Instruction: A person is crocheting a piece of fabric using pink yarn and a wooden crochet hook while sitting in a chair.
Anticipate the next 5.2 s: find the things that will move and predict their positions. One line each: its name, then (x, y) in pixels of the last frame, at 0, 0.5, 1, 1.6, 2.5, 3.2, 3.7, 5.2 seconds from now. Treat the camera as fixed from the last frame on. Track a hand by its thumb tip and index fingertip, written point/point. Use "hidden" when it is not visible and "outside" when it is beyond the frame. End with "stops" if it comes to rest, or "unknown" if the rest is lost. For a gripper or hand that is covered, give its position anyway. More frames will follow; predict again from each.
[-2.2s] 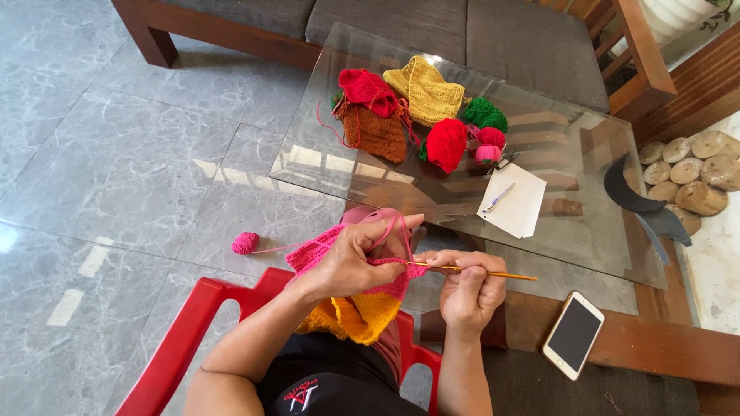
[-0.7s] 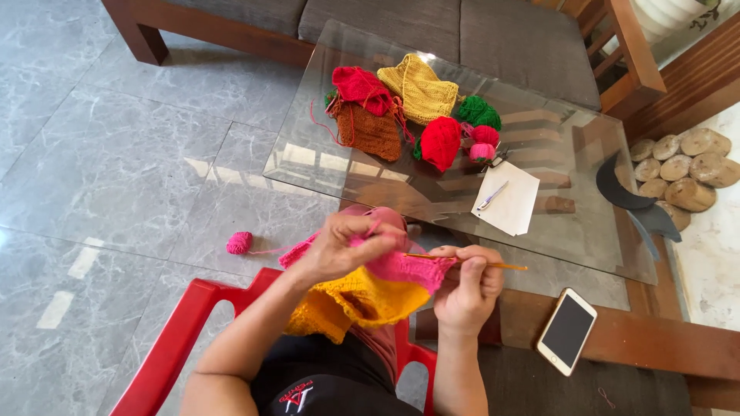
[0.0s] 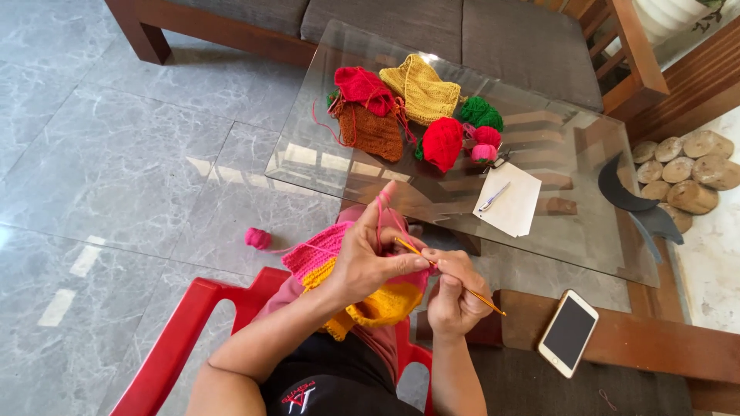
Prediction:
orange crochet hook: (450, 276) (437, 268) (466, 291) (432, 271) (464, 281) (462, 260) (468, 278) (459, 267)
left hand: (426, 266)/(394, 184) (417, 268)/(379, 181) (404, 256)/(399, 184) (421, 261)/(403, 192) (395, 271)/(416, 231) (383, 252)/(388, 176) (417, 249)/(400, 189) (395, 271)/(416, 217)
right hand: (450, 274)/(439, 264) (434, 272)/(425, 260) (465, 293)/(460, 276) (425, 272)/(426, 263) (476, 283)/(464, 274) (483, 255)/(466, 254) (486, 281)/(472, 283) (476, 268)/(460, 262)

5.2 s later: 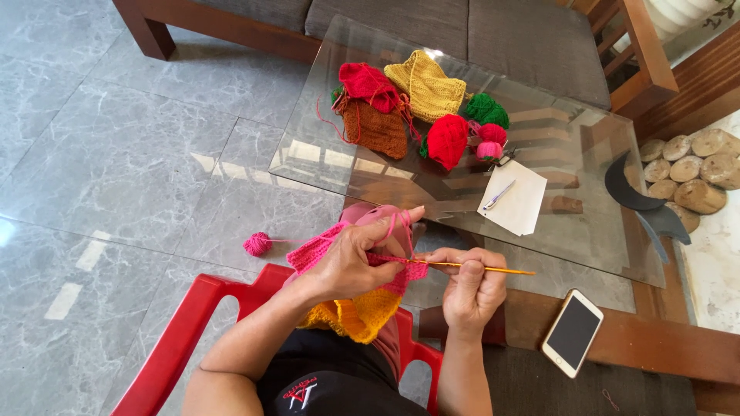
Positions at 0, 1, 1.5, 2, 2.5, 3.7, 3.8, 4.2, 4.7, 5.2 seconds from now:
orange crochet hook: (462, 266) (448, 287) (475, 274) (434, 260) (456, 283) (464, 261) (466, 266) (445, 267) (468, 285) (471, 290)
left hand: (398, 269)/(420, 215) (414, 267)/(408, 196) (413, 261)/(417, 211) (423, 258)/(412, 198) (412, 263)/(411, 205) (407, 297)/(413, 184) (431, 269)/(407, 179) (429, 269)/(401, 184) (406, 259)/(414, 209) (402, 278)/(425, 233)
right hand: (480, 267)/(464, 261) (444, 293)/(437, 275) (479, 269)/(470, 268) (425, 256)/(426, 251) (454, 288)/(445, 272) (481, 260)/(468, 256) (482, 267)/(470, 261) (439, 270)/(436, 263) (469, 285)/(460, 274) (468, 292)/(457, 282)

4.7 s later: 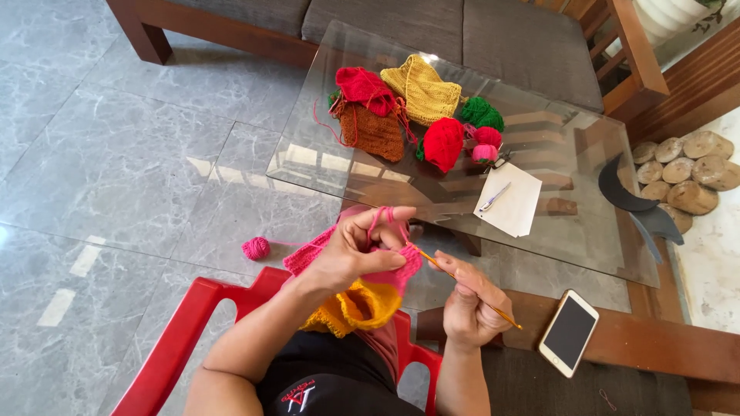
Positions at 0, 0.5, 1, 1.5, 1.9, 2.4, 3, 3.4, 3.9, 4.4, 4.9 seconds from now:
orange crochet hook: (465, 285) (468, 291) (464, 263) (467, 248) (456, 274) (459, 251) (459, 256) (455, 262) (458, 267) (416, 269) (439, 287)
pink and yellow crocheted fabric: (353, 291) (348, 294) (354, 291) (372, 284) (365, 285) (359, 290) (353, 297) (352, 297) (353, 294) (348, 284) (348, 287)
left hand: (403, 260)/(410, 211) (399, 279)/(421, 235) (415, 277)/(423, 221) (380, 223)/(392, 240) (419, 265)/(415, 203) (411, 268)/(418, 219) (401, 267)/(419, 227) (400, 265)/(417, 254) (403, 260)/(419, 251) (409, 244)/(395, 196) (393, 245)/(395, 226)
right hand: (465, 286)/(457, 275) (464, 293)/(454, 283) (472, 261)/(457, 256) (481, 244)/(468, 241) (453, 256)/(438, 247) (477, 247)/(465, 245) (478, 253)/(464, 249) (467, 261)/(456, 255) (462, 264)/(449, 257) (403, 262)/(406, 252) (430, 287)/(425, 272)

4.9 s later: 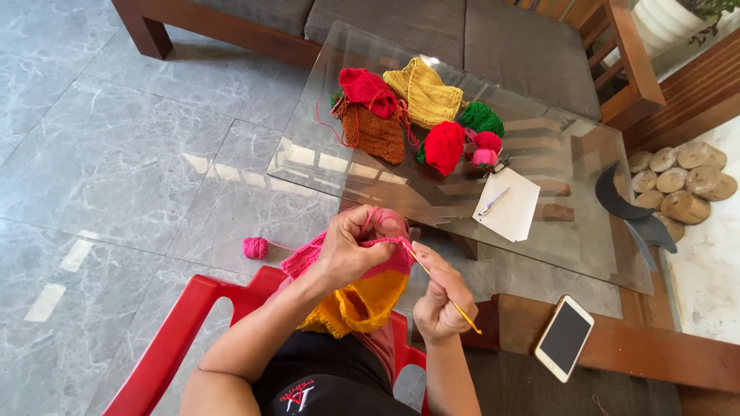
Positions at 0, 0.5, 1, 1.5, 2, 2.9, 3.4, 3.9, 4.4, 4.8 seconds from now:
orange crochet hook: (443, 288) (446, 286) (442, 257) (435, 263) (436, 268) (474, 274) (430, 269) (450, 280) (464, 295) (464, 298)
left hand: (397, 246)/(399, 226) (395, 245)/(392, 229) (417, 262)/(416, 212) (416, 256)/(394, 190) (416, 265)/(387, 184) (409, 265)/(413, 209) (416, 258)/(405, 202) (412, 270)/(411, 209) (391, 264)/(409, 227) (395, 274)/(422, 240)
right hand: (435, 288)/(429, 273) (437, 274)/(429, 269) (444, 253)/(432, 251) (424, 257)/(422, 252) (425, 265)/(421, 256) (487, 275)/(470, 269) (413, 263)/(414, 257) (448, 286)/(438, 271) (462, 297)/(451, 286) (465, 300)/(455, 293)

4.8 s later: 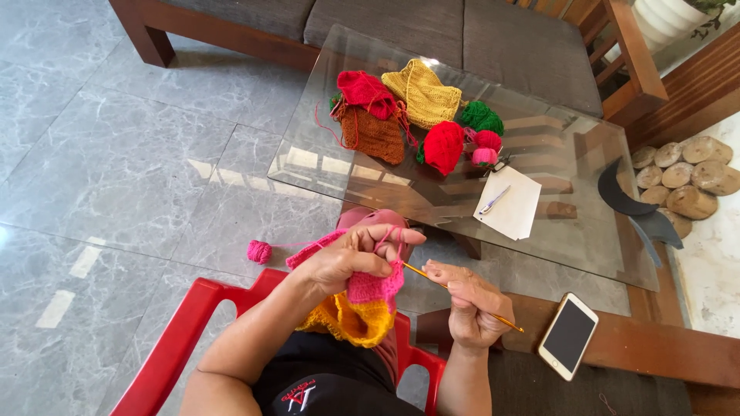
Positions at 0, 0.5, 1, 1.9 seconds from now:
orange crochet hook: (460, 296) (464, 269) (449, 230) (455, 248)
pink and yellow crocheted fabric: (351, 296) (354, 290) (360, 280) (353, 287)
left hand: (391, 273)/(419, 238) (412, 274)/(418, 232) (414, 238)/(423, 244) (414, 270)/(395, 201)
right hand: (461, 297)/(451, 290) (476, 268)/(461, 264) (448, 252)/(444, 219) (438, 241)/(430, 239)

